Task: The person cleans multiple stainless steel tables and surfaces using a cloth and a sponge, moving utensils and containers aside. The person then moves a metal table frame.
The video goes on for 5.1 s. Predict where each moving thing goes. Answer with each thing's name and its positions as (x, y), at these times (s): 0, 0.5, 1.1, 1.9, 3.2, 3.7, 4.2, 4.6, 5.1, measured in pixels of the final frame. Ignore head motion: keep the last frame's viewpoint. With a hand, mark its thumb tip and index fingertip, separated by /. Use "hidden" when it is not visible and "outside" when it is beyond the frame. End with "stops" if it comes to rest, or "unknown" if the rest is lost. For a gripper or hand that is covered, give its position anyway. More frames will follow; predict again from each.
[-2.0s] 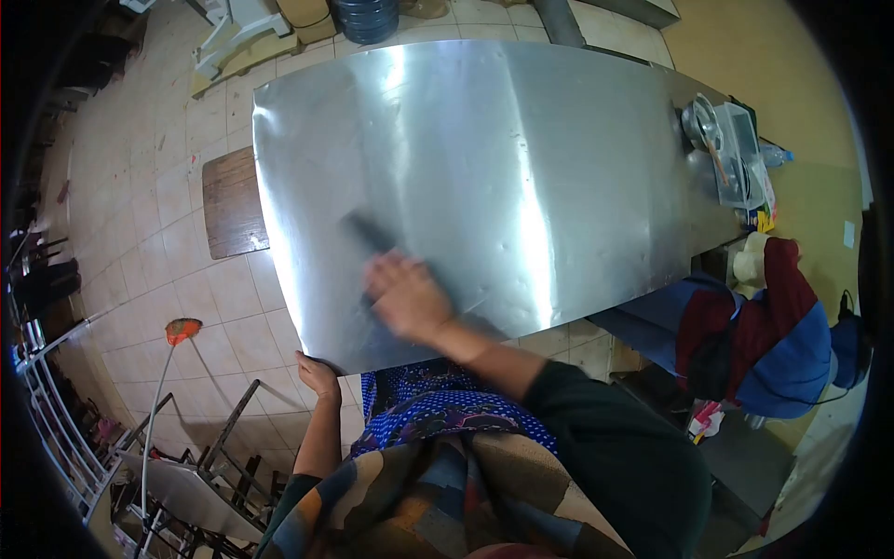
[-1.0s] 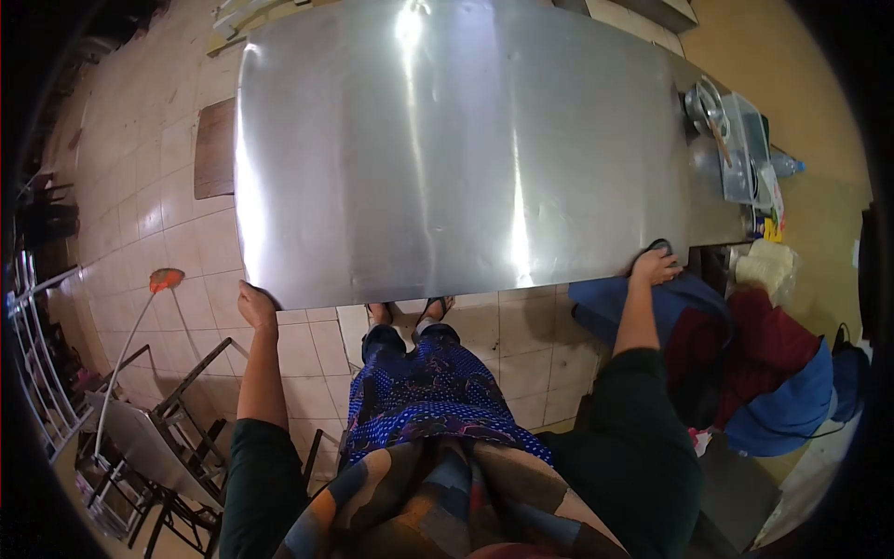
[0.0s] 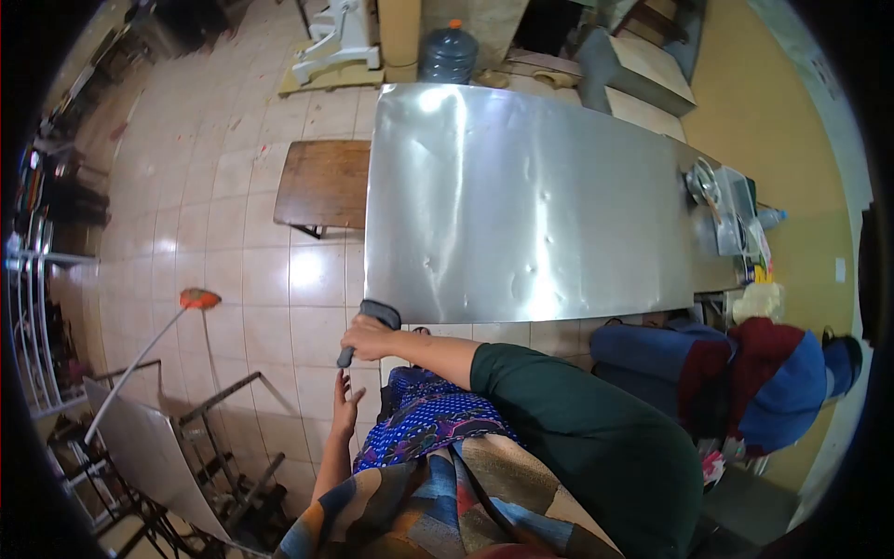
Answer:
yellow and grey cleaning cloth: (374, 320) (389, 317) (474, 271) (594, 164) (623, 126) (669, 162) (682, 280) (655, 291) (511, 284)
left hand: (363, 387)/(343, 372) (350, 347)/(342, 341) (391, 305)/(396, 294) (360, 282)/(366, 295) (345, 290)/(341, 303) (345, 289)/(351, 307) (348, 286)/(351, 300) (354, 284)/(364, 300) (357, 282)/(363, 296)
right hand: (357, 355)/(353, 352) (429, 301)/(422, 299) (538, 267)/(537, 248) (563, 164)/(569, 143) (605, 112)/(611, 103) (670, 150)/(677, 150) (690, 275)/(697, 284) (655, 284)/(669, 293) (482, 306)/(494, 278)

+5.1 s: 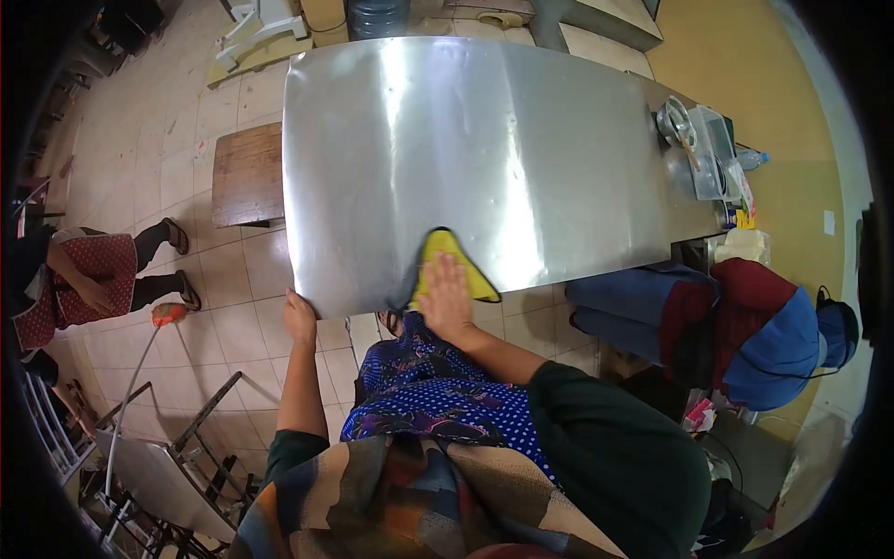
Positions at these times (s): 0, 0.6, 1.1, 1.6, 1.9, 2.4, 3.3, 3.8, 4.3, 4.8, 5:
yellow and grey cleaning cloth: (447, 270) (429, 282) (299, 294) (293, 124) (307, 67) (535, 66) (387, 263) (306, 307) (330, 313) (253, 410) (293, 533)
left hand: (287, 288)/(299, 298) (268, 307)/(301, 311) (262, 343)/(288, 331) (273, 285)/(284, 294) (271, 276)/(281, 287) (274, 276)/(287, 289) (277, 294)/(293, 296) (376, 440)/(383, 439) (387, 460)/(394, 454) (394, 524)/(397, 524) (420, 535)/(425, 533)
right hand: (420, 295)/(430, 261) (423, 306)/(393, 296) (287, 327)/(290, 311) (260, 119)/(269, 111) (284, 49)/(296, 49) (538, 42)/(541, 38) (388, 284)/(377, 234) (297, 321)/(293, 307) (334, 298)/(322, 283) (267, 419)/(261, 404) (294, 534)/(286, 525)

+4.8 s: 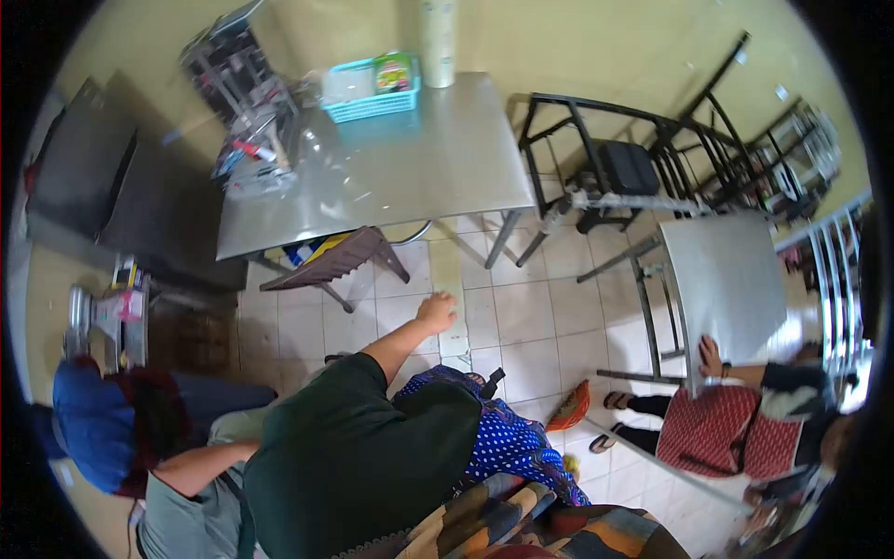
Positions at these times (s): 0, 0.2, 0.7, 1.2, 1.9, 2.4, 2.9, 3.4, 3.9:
yellow and grey cleaning cloth: (570, 465) (593, 345) (497, 162) (463, 156) (359, 172) (355, 178) (359, 181) (357, 181) (373, 172)
brown plastic chair: (339, 261) (339, 261) (341, 262) (324, 292) (266, 330) (278, 367) (303, 401) (305, 412) (302, 414)
left hand: (456, 316)/(453, 305) (424, 281)/(418, 273) (318, 249)/(316, 267) (292, 290)/(281, 299) (222, 352)/(203, 356) (227, 412)/(229, 432) (263, 462)/(265, 484) (287, 479)/(295, 496) (295, 483)/(291, 500)
right hand: (560, 458)/(562, 464) (591, 351)/(597, 353) (506, 167)/(508, 164) (452, 169)/(458, 150) (359, 193)/(357, 173) (355, 194)/(352, 176) (359, 193)/(359, 178) (358, 194)/(357, 177) (361, 177)/(355, 163)

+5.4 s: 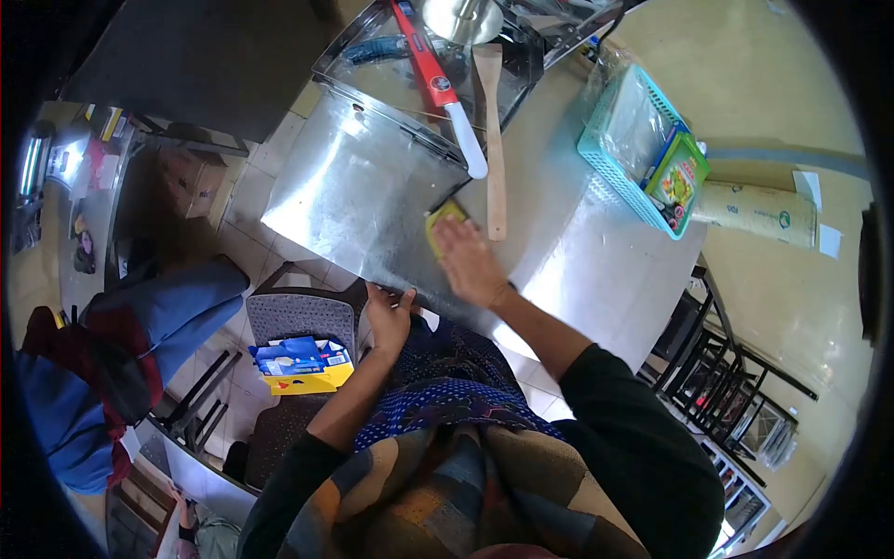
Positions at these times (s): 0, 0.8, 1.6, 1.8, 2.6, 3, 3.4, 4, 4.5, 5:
yellow and grey cleaning cloth: (451, 232) (626, 344) (675, 285) (673, 291) (686, 292) (633, 353) (651, 231) (624, 126) (669, 199) (660, 285)
turquoise plastic basket with packets and scissors: (644, 151) (644, 151) (644, 151) (644, 151) (646, 153) (615, 231) (579, 276) (554, 267) (584, 224) (617, 150)
left hand: (411, 293)/(383, 272) (404, 292)/(394, 276) (399, 289)/(392, 286) (499, 322)/(487, 324) (628, 179)/(629, 185) (580, 264)/(580, 267) (523, 339)/(515, 308) (508, 325)/(496, 305) (546, 272)/(539, 260) (591, 204)/(563, 181)
right hand: (444, 262)/(435, 229) (613, 340)/(629, 332) (670, 275)/(681, 270) (665, 282)/(676, 277) (684, 288)/(696, 286) (612, 358)/(629, 347) (632, 240)/(644, 221) (611, 135)/(613, 113) (656, 202)/(670, 192) (642, 294)/(662, 281)

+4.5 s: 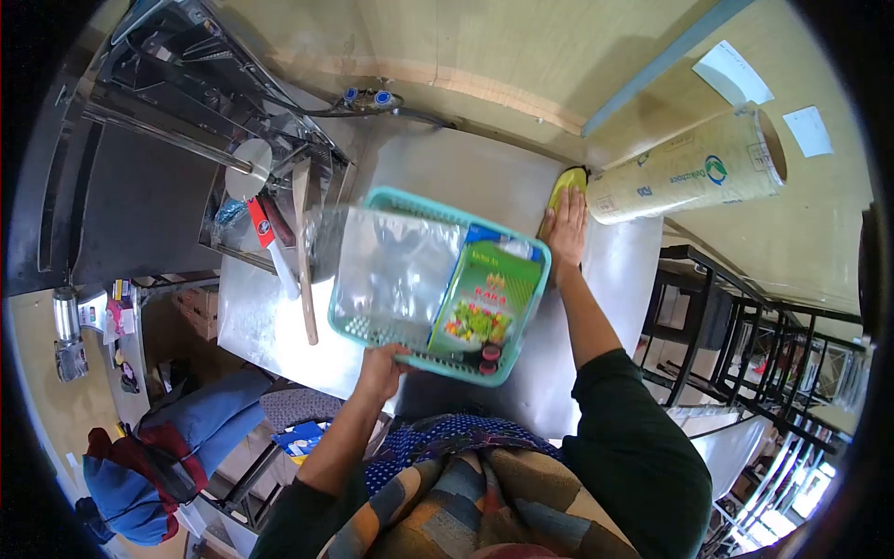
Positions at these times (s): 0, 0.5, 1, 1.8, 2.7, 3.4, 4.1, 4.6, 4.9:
yellow and grey cleaning cloth: (567, 198) (594, 303) (595, 307) (602, 322) (546, 328) (546, 326) (452, 322) (321, 326) (275, 313)
turquoise plastic basket with packets and scissors: (439, 285) (458, 186) stops
wooden spatula: (304, 252) (304, 252) (290, 321) (294, 356) (257, 219) (266, 217) stops
left hand: (403, 347)/(402, 335) (394, 279)/(376, 263) (237, 365)/(241, 354) (262, 344)/(242, 344) (248, 269)/(234, 253) (292, 239)/(291, 232) (324, 443)/(315, 427) (254, 345)/(229, 345) (253, 347)/(229, 348)
right hand: (551, 210)/(567, 189) (573, 322)/(595, 298) (576, 320)/(596, 299) (590, 311)/(613, 298) (527, 336)/(547, 314) (527, 334)/(548, 313) (454, 353)/(447, 325) (321, 340)/(312, 312) (274, 328)/(266, 300)

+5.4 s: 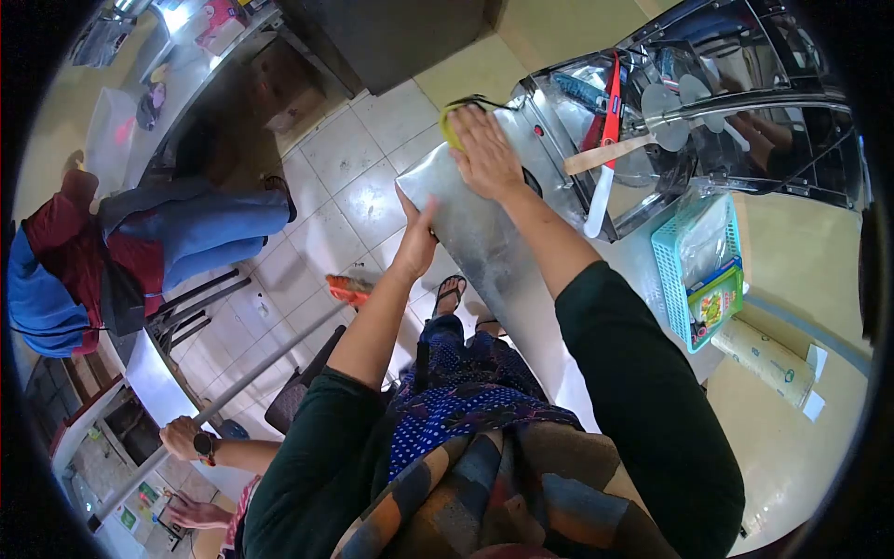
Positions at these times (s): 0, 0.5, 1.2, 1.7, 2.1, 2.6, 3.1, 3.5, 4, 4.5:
yellow and grey cleaning cloth: (472, 136) (459, 257) (516, 314) (628, 446) (642, 440) (679, 375) (707, 377) (628, 455) (586, 399) (596, 458)
left hand: (427, 199)/(403, 186) (410, 183)/(393, 168) (428, 195)/(427, 189) (460, 230)/(460, 227) (541, 325)/(521, 303) (561, 334)/(532, 331) (556, 332)/(539, 311) (551, 331)/(534, 315) (535, 318)/(512, 314) (537, 317)/(508, 313)
right hand: (455, 151)/(459, 115) (463, 295)/(447, 265) (504, 348)/(511, 321) (622, 443)/(636, 436) (634, 424)/(649, 423) (676, 378)/(689, 365) (712, 377)/(720, 376) (625, 455)/(639, 453) (574, 411)/(590, 401) (604, 468)/(598, 465)

